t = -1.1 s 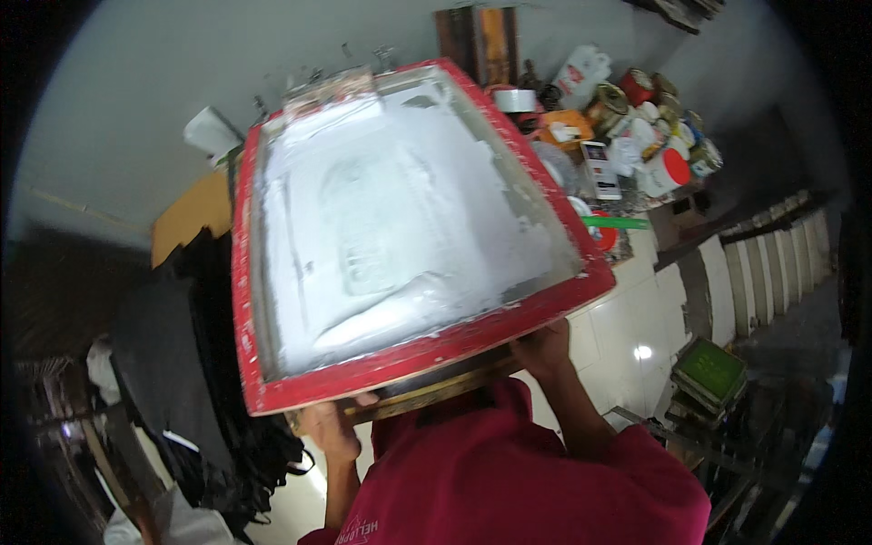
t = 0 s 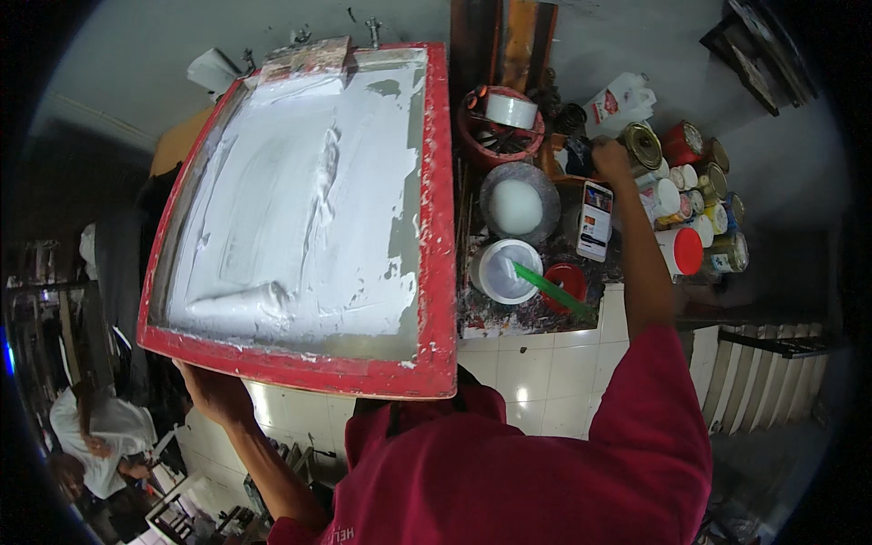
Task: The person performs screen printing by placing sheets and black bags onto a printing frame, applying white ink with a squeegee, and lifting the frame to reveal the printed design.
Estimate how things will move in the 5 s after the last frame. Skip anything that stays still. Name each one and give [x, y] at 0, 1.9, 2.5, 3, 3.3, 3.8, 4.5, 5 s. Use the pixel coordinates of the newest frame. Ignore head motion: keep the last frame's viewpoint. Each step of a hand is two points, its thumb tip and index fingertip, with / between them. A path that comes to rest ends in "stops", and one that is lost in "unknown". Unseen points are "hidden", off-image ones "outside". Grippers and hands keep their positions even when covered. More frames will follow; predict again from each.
red wooden screen printing frame: [307, 211] hidden hidden outside [212, 7] [183, 3] [167, 18] [183, 14]
white paper sheet: hidden [395, 246] [345, 374] [224, 398] [257, 315] [347, 241] [347, 240] [356, 234]
white paper sheet: hidden [344, 297] [281, 434] [176, 470] [163, 374] [240, 238] [201, 185] [201, 185]
left hand: [177, 363]/[181, 327] [408, 272]/[399, 270] [310, 414]/[306, 407] [162, 417]/[153, 403] [180, 245]/[184, 220] [319, 134]/[311, 98] [284, 138]/[287, 135] [283, 133]/[280, 131]

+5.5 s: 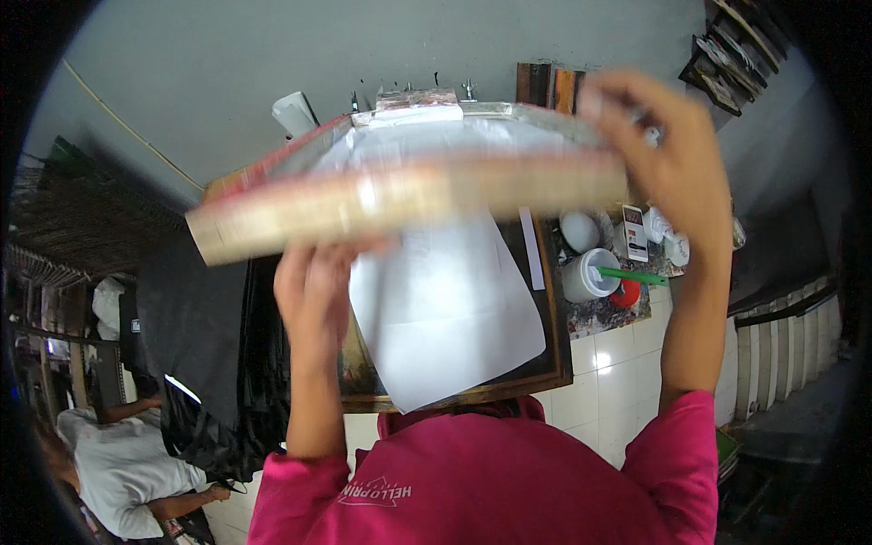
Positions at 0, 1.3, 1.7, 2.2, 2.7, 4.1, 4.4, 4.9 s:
red wooden screen printing frame: [422, 157] [439, 244] [442, 242] [438, 242] [434, 239] [436, 245] [436, 245] [436, 172]
wooden squeegee: [417, 102] [445, 315] [434, 328] [420, 161] [411, 159] [433, 344] [432, 346] [407, 124]
left hand: [326, 250]/[340, 214] [396, 383]/[412, 381] [396, 390]/[412, 379] [391, 387]/[413, 379] [383, 379]/[402, 379] [406, 375]/[395, 340] [394, 379]/[345, 333] [344, 281]/[303, 257]
right hand: [590, 110]/[594, 94] [478, 323]/[476, 294] [473, 330]/[462, 316] [440, 166]/[432, 145] [420, 172]/[429, 150] [459, 351]/[457, 336] [465, 353]/[455, 335] [454, 159]/[472, 114]

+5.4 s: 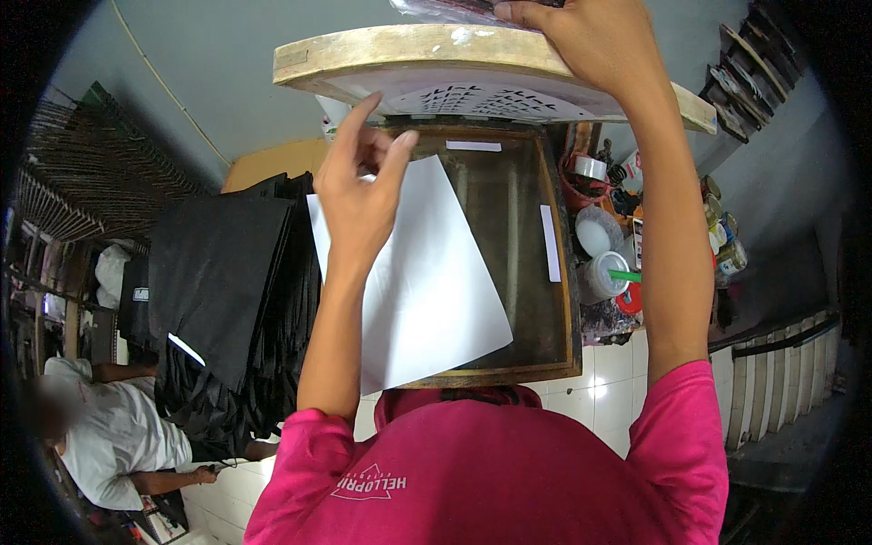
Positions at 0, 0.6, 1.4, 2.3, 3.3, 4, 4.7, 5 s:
red wooden screen printing frame: [484, 82] [490, 62] hidden [480, 61] [470, 229] [461, 223] [460, 231] [460, 231]
wooden squeegee: [470, 8] hidden hidden hidden [488, 166] [451, 131] [422, 161] [414, 222]
white paper sheet: [477, 99] [488, 167] [218, 267] [235, 262] stops
white paper sheet: [416, 272] [416, 272] [416, 272] [463, 250] [460, 337] stops
left hand: [406, 139]/[382, 105] [429, 238]/[427, 234] [147, 268]/[134, 262] [511, 261]/[501, 216] [417, 353]/[427, 353] [406, 356]/[423, 365] [354, 365]/[372, 380] [354, 362]/[371, 377]
right hand: [514, 8]/outside outside unknown

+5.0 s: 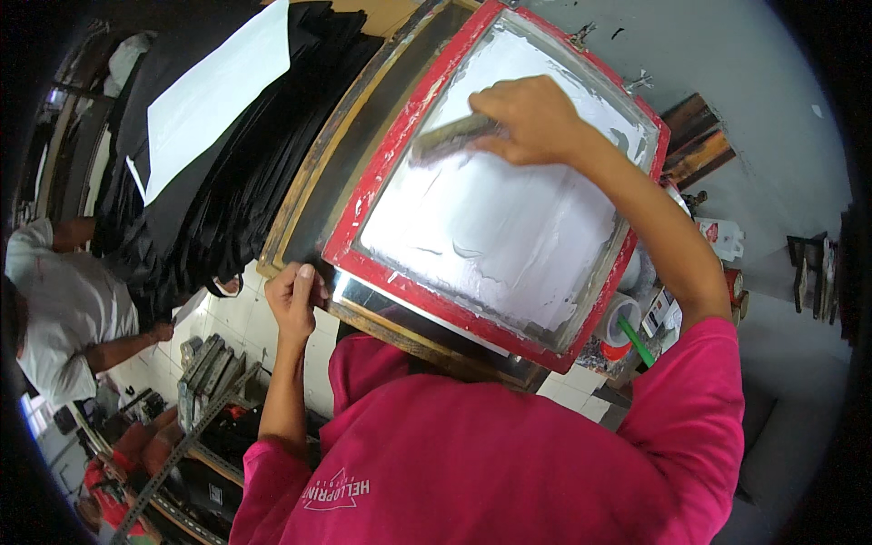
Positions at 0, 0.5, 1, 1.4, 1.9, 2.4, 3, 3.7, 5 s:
wooden squeegee: [461, 136] [422, 227] [545, 188] [573, 107] [592, 153] [543, 238] [596, 123] [545, 84] [454, 277]
left hand: [306, 264]/[319, 286] [306, 260]/[318, 280] [305, 267]/[314, 285] [306, 269]/[315, 286] [310, 242]/[315, 264] [313, 244]/[321, 264] [306, 236]/[314, 256] [528, 72]/[538, 49] [408, 275]/[430, 253]
right hand: [474, 147]/[484, 116] [453, 222]/[454, 190] [579, 186]/[575, 163] [593, 124]/[601, 105] [593, 168]/[619, 172] [529, 261]/[551, 284] [596, 154]/[606, 154] [563, 113]/[575, 99] [475, 307]/[489, 291]

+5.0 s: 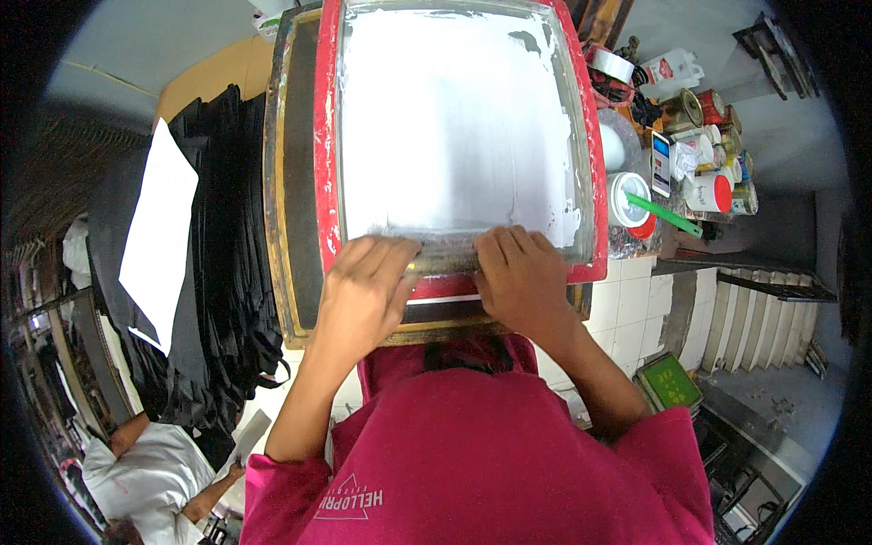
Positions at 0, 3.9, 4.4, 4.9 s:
red wooden screen printing frame: [456, 129] hidden hidden outside
white paper sheet: [159, 232] [350, 348] [409, 388] [415, 277]
white paper sheet: hidden [357, 350] [431, 388] [424, 277]
left hand: [406, 278]/[412, 248] [345, 435]/[329, 421] [410, 434]/[403, 421] [424, 322]/[403, 316]

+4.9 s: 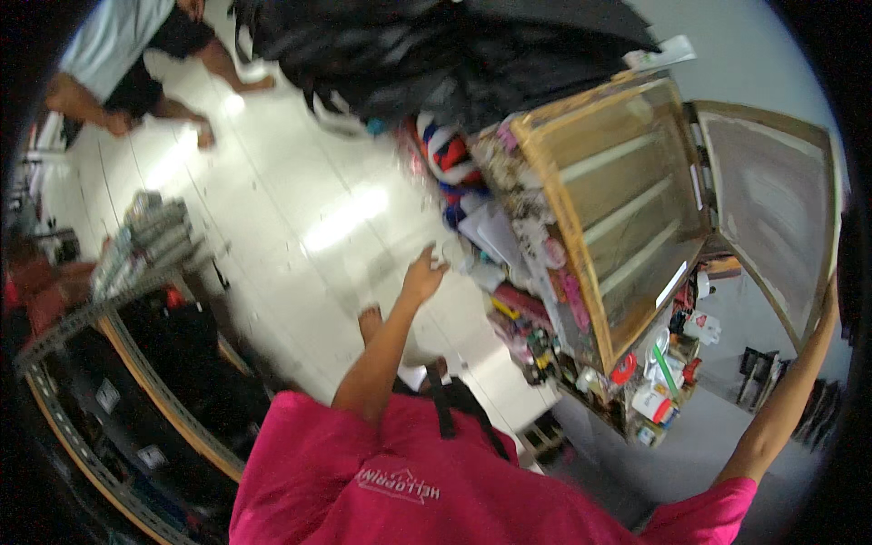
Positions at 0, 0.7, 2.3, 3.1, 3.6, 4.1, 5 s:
red wooden screen printing frame: [770, 211] [787, 210] [798, 209] hidden hidden hidden [677, 223]
wooden squeegee: hidden [833, 202] hidden hidden hidden hidden [665, 246]
black tote bag: [525, 27] [525, 27] [629, 219] [633, 224] [657, 235] [683, 249] [683, 249]
left hand: [449, 264]/[431, 240] [563, 43]/outside [656, 263]/[656, 267] [677, 229]/[692, 209] unknown

